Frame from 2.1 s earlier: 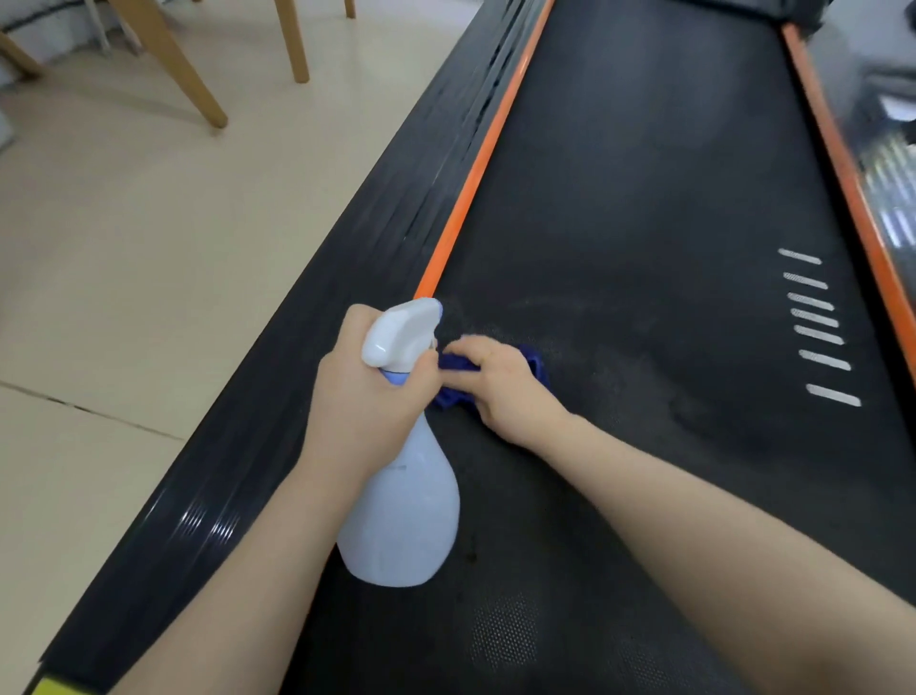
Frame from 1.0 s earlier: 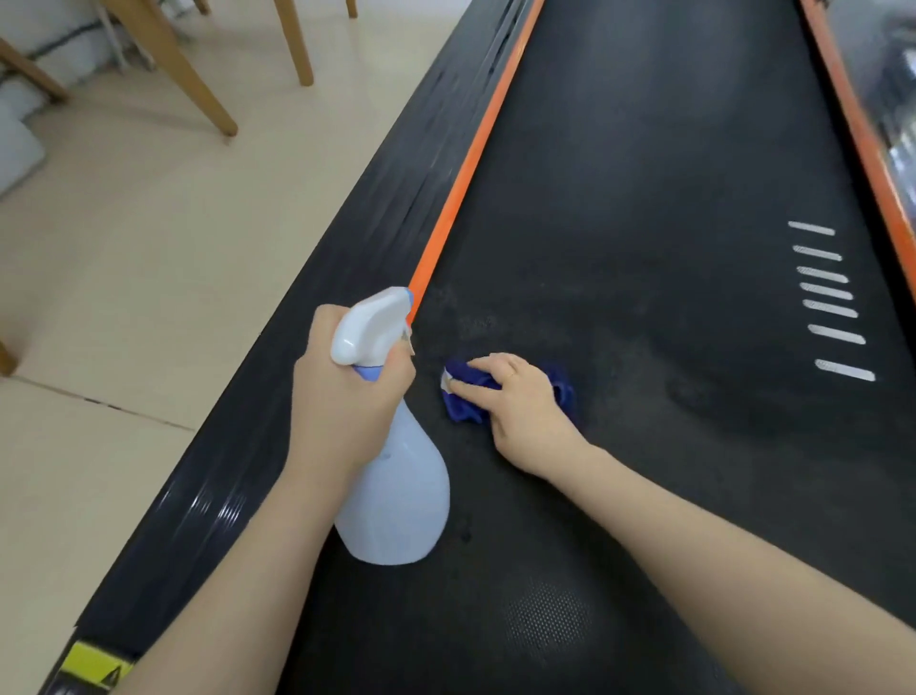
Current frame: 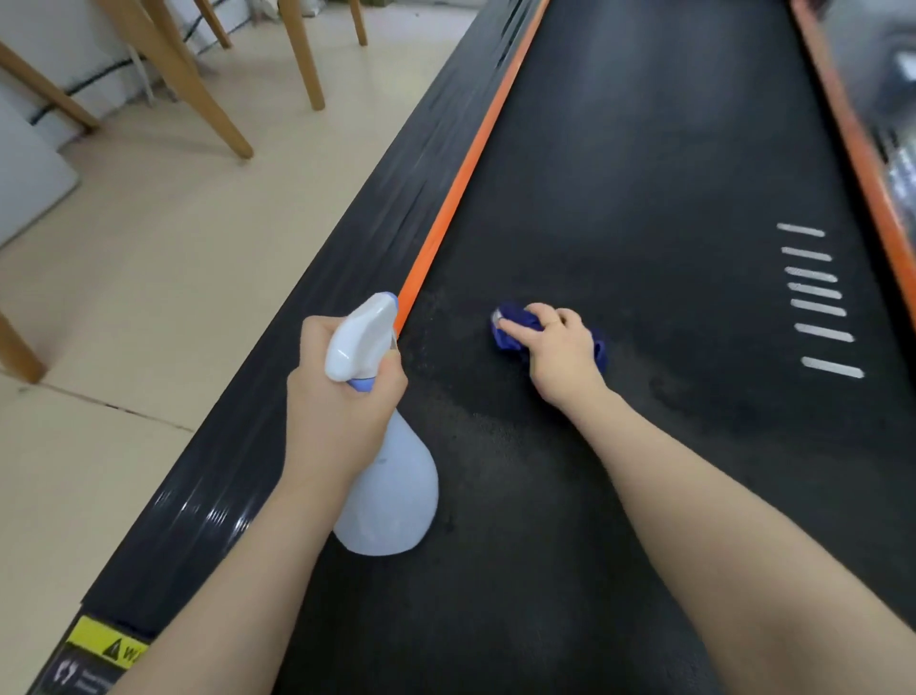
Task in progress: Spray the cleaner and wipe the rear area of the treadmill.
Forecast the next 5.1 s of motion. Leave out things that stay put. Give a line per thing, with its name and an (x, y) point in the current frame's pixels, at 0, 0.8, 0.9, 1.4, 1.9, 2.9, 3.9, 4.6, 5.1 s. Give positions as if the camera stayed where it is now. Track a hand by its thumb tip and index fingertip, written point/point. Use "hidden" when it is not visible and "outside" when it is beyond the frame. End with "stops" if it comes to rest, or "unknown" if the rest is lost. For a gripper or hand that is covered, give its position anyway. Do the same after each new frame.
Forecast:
pale blue spray bottle: (379, 433) (478, 463) (500, 485) (649, 522) (780, 512) (772, 414) (710, 441) (574, 428) (538, 423)
dark blue cloth: (544, 338) (642, 450) (703, 425) outside (880, 501) (869, 405) (804, 432) (689, 377) (598, 421)
left hand: (392, 355)/(366, 330) (580, 428)/(563, 396) (602, 456)/(590, 436) (781, 478)/(751, 466) (870, 414)/(823, 401) (853, 344)/(830, 324) (780, 358)/(752, 332) (621, 340)/(590, 321) (582, 344)/(554, 305)
right hand: (534, 341)/(501, 310) (636, 461)/(584, 431) (699, 416)/(668, 370) outside (877, 487)/(839, 440) (872, 410)/(827, 374) (796, 434)/(736, 408) (661, 392)/(637, 352) (584, 434)/(547, 407)

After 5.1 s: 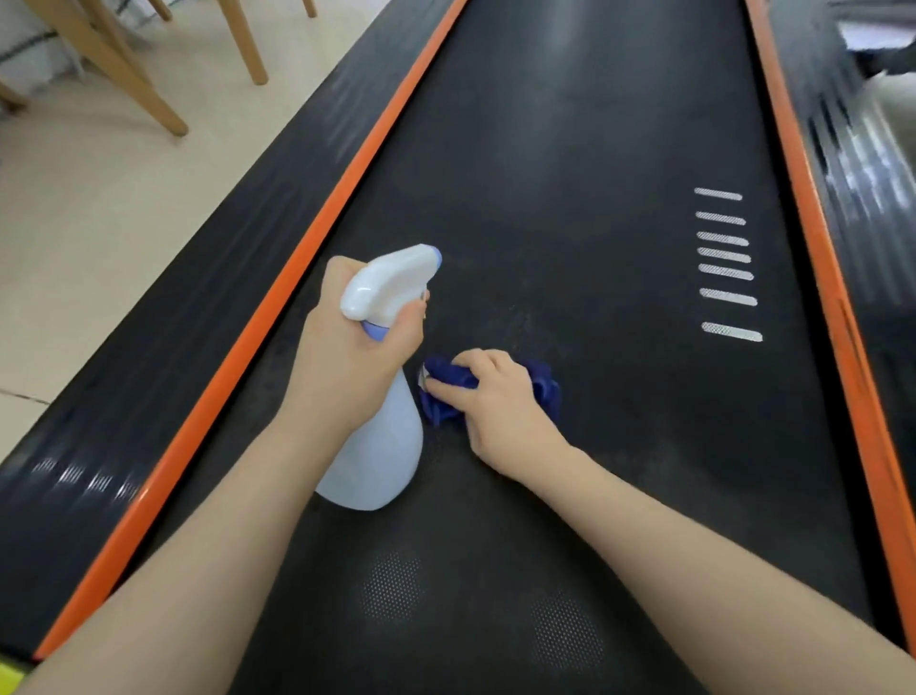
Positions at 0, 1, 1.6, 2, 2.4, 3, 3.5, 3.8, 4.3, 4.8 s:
pale blue spray bottle: (376, 388) (177, 403) (175, 397) (173, 400) (152, 430) (87, 454) (79, 458) (71, 477) (166, 472) (179, 540)
dark blue cloth: (487, 391) (411, 327) (366, 287) (367, 309) (356, 360) (275, 225) (194, 328) (229, 328) (401, 345) (422, 382)
left hand: (412, 301)/(401, 264) (166, 302)/(190, 272) (174, 305)/(152, 289) (185, 304)/(141, 292) (114, 308)/(105, 305) (79, 330)/(25, 347) (55, 355)/outside (14, 369)/outside (157, 346)/(149, 342) (177, 390)/(191, 376)
right hand: (471, 405)/(434, 378) (388, 329)/(358, 300) (340, 290)/(313, 264) (340, 312)/(316, 280) (347, 344)/(313, 307) (257, 216)/(224, 195) (154, 367)/(130, 374) (216, 337)/(167, 325) (377, 339)/(353, 303) (402, 361)/(361, 343)

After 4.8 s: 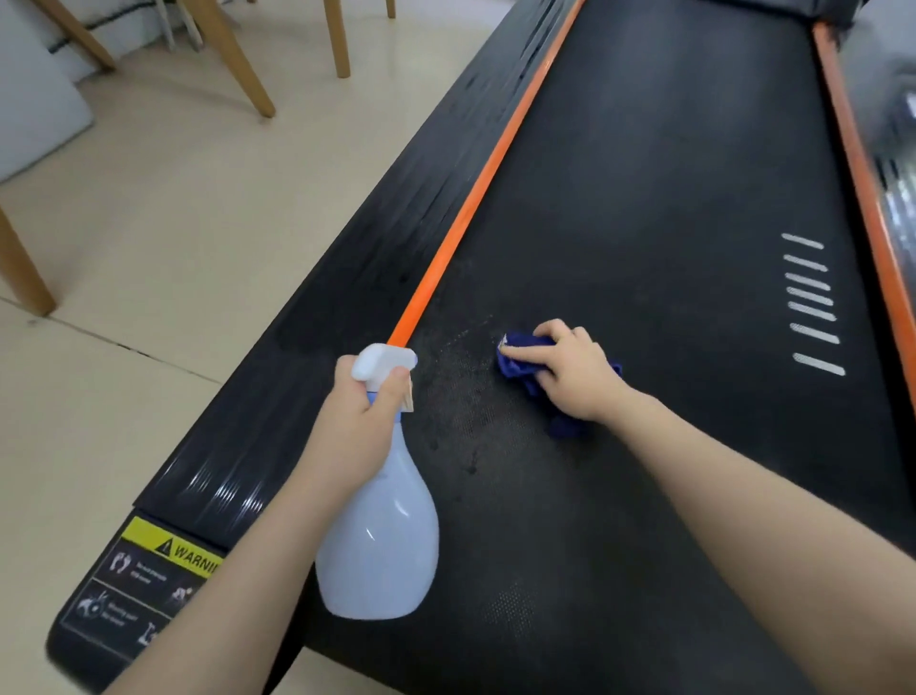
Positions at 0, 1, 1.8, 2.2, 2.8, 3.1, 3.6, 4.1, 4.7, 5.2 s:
pale blue spray bottle: (379, 487) (412, 560) (320, 485) (326, 481) (332, 470) (330, 472) (340, 471) (342, 486) (407, 507) (553, 522)
dark blue cloth: (552, 380) (623, 494) (464, 377) (480, 385) (453, 358) (471, 349) (493, 371) (483, 472) (610, 423) (679, 434)
left hand: (390, 359)/(386, 349) (458, 424)/(466, 398) (332, 376)/(302, 378) (338, 371)/(311, 369) (350, 359)/(325, 364) (348, 365)/(324, 364) (369, 364)/(340, 361) (397, 387)/(365, 380) (467, 400)/(452, 378) (604, 417)/(575, 402)
right hand: (536, 359)/(498, 338) (627, 464)/(603, 419) (436, 362)/(403, 332) (447, 366)/(438, 343) (440, 355)/(440, 330) (455, 343)/(461, 314) (480, 364)/(486, 335) (471, 467)/(471, 429) (600, 413)/(602, 387) (680, 427)/(675, 405)

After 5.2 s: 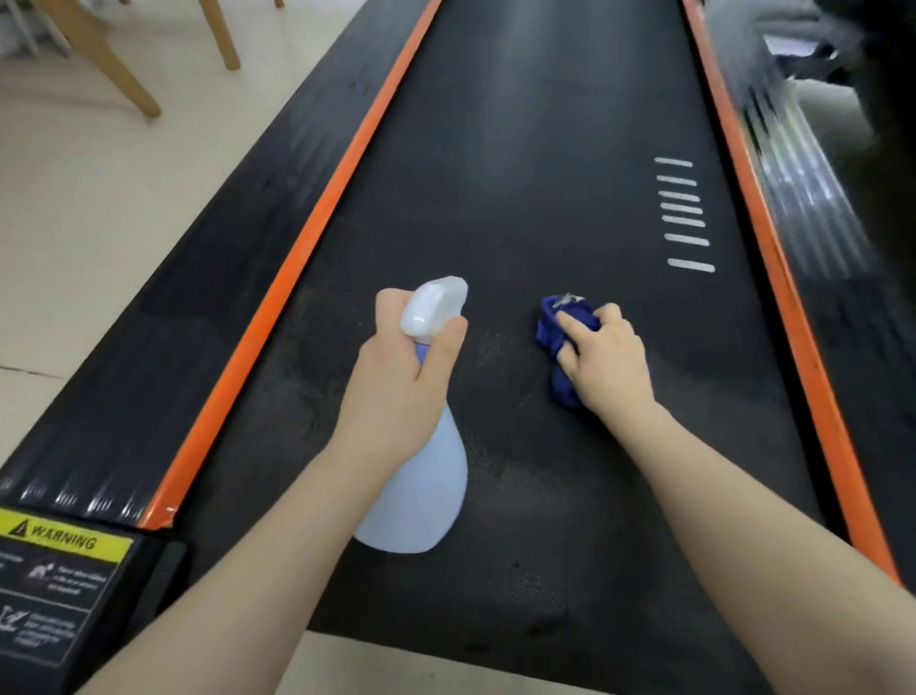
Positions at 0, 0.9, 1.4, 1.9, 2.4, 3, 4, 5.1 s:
pale blue spray bottle: (418, 423) (542, 431) (581, 438) (558, 433) (590, 440) (587, 439) (230, 643) (135, 532)
dark blue cloth: (571, 348) (651, 413) (650, 462) (664, 383) (730, 369) (668, 456) (457, 453) (325, 406)
left hand: (449, 312)/(426, 306) (571, 307)/(549, 306) (633, 325)/(595, 331) (589, 323)/(565, 326) (647, 341)/(595, 332) (650, 340)/(595, 331) (256, 493)/(248, 478) (165, 400)/(97, 375)
right hand: (569, 341)/(566, 323) (654, 411)/(631, 381) (632, 475)/(604, 454) (662, 389)/(626, 375) (728, 371)/(699, 348) (662, 475)/(630, 434) (439, 434)/(423, 395) (304, 409)/(292, 396)

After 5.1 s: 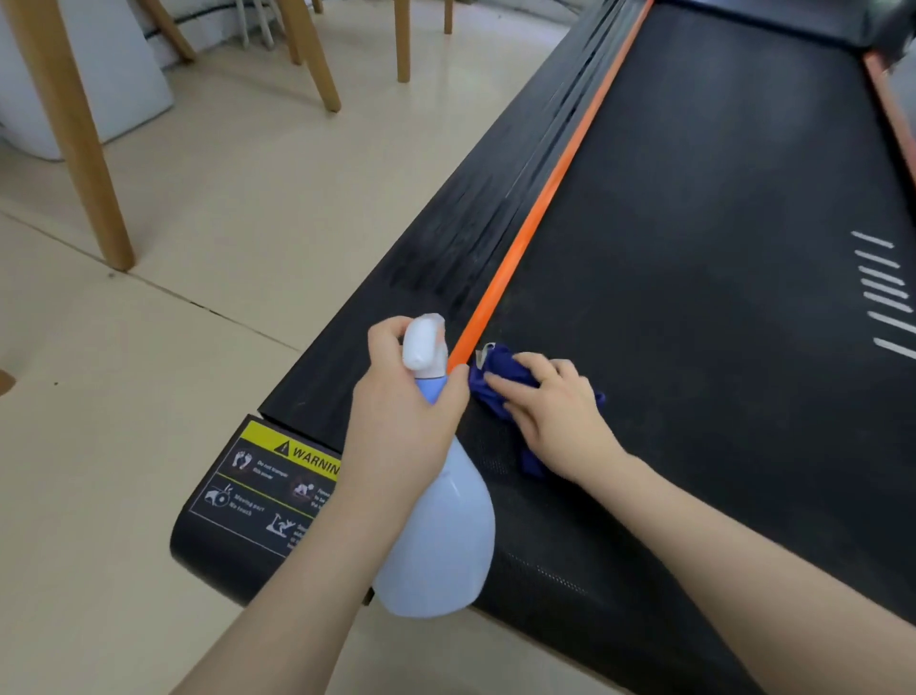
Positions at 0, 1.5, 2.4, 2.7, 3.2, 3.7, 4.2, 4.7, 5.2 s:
pale blue spray bottle: (431, 473) (400, 575) (401, 561) (415, 552) (417, 557) (492, 499) (491, 489) (430, 476) (421, 491)
dark blue cloth: (525, 400) (512, 439) (500, 457) (515, 417) (550, 467) (595, 486) (588, 472) (530, 346) (530, 472)
left hand: (465, 362)/(428, 327) (425, 475)/(391, 445) (429, 453)/(395, 428) (445, 446)/(412, 422) (448, 455)/(424, 441) (519, 394)/(505, 368) (519, 385)/(505, 354) (443, 379)/(428, 353) (437, 388)/(420, 356)
right hand: (509, 398)/(491, 383) (495, 437)/(476, 422) (479, 435)/(466, 417) (500, 407)/(489, 397) (534, 457)/(517, 439) (583, 478)/(555, 456) (575, 464)/(544, 448) (511, 322)/(501, 310) (506, 476)/(487, 457)

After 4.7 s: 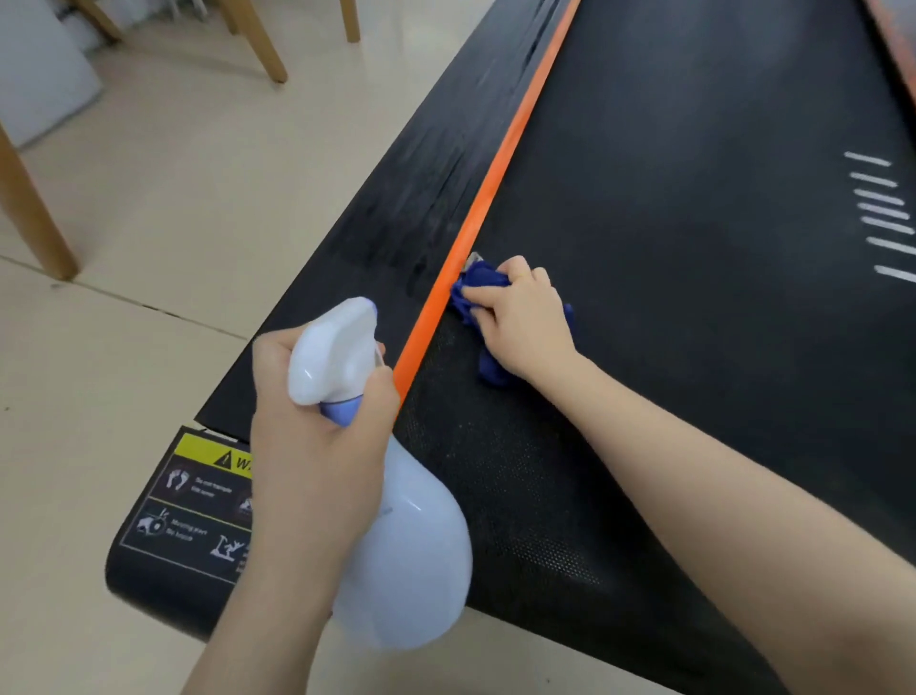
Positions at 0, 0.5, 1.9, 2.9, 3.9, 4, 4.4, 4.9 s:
pale blue spray bottle: (374, 483) (371, 498) (624, 571) outside (696, 586) (658, 559) (629, 553) (728, 529)
dark blue cloth: (502, 315) (509, 455) (758, 410) outside (777, 549) (706, 548) (709, 517) (812, 464)
left hand: (384, 365)/(354, 337) (381, 376)/(353, 341) (649, 449)/(628, 382) (758, 598)/(754, 550) (767, 467)/(715, 390) (748, 448)/(684, 368) (686, 437)/(688, 376) (795, 419)/(803, 351)
right hand: (478, 291)/(466, 279) (482, 461)/(461, 442) (729, 386)/(708, 366) (906, 529)/(875, 492) (743, 557)/(705, 516) (690, 561)/(652, 530) (699, 512)/(653, 493) (788, 443)/(755, 417)

